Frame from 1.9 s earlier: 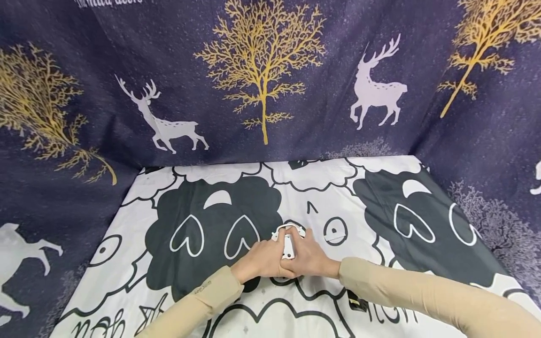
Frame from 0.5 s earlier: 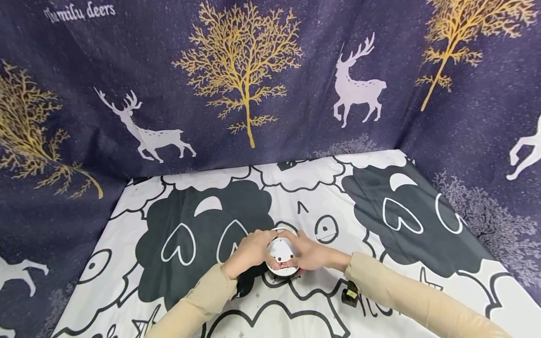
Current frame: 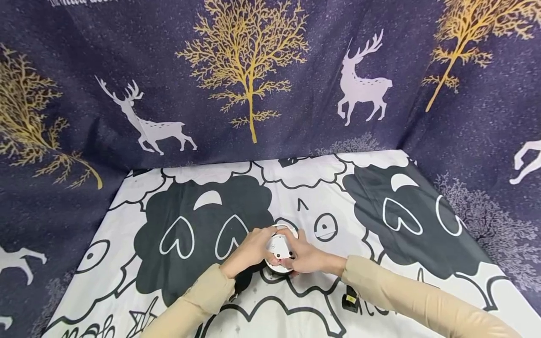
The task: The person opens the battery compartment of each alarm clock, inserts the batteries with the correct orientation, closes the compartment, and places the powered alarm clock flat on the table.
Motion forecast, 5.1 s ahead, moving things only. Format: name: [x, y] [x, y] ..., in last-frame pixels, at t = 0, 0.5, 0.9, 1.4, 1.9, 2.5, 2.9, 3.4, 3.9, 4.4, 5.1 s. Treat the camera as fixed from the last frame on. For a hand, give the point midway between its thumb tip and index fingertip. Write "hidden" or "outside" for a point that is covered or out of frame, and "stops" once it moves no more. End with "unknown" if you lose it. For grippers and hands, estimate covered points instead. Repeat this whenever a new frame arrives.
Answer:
left hand: [277, 247] [276, 249] [272, 255] [273, 246] [272, 237] [273, 251] [275, 249] [275, 247] [275, 249] [272, 246] [275, 256]

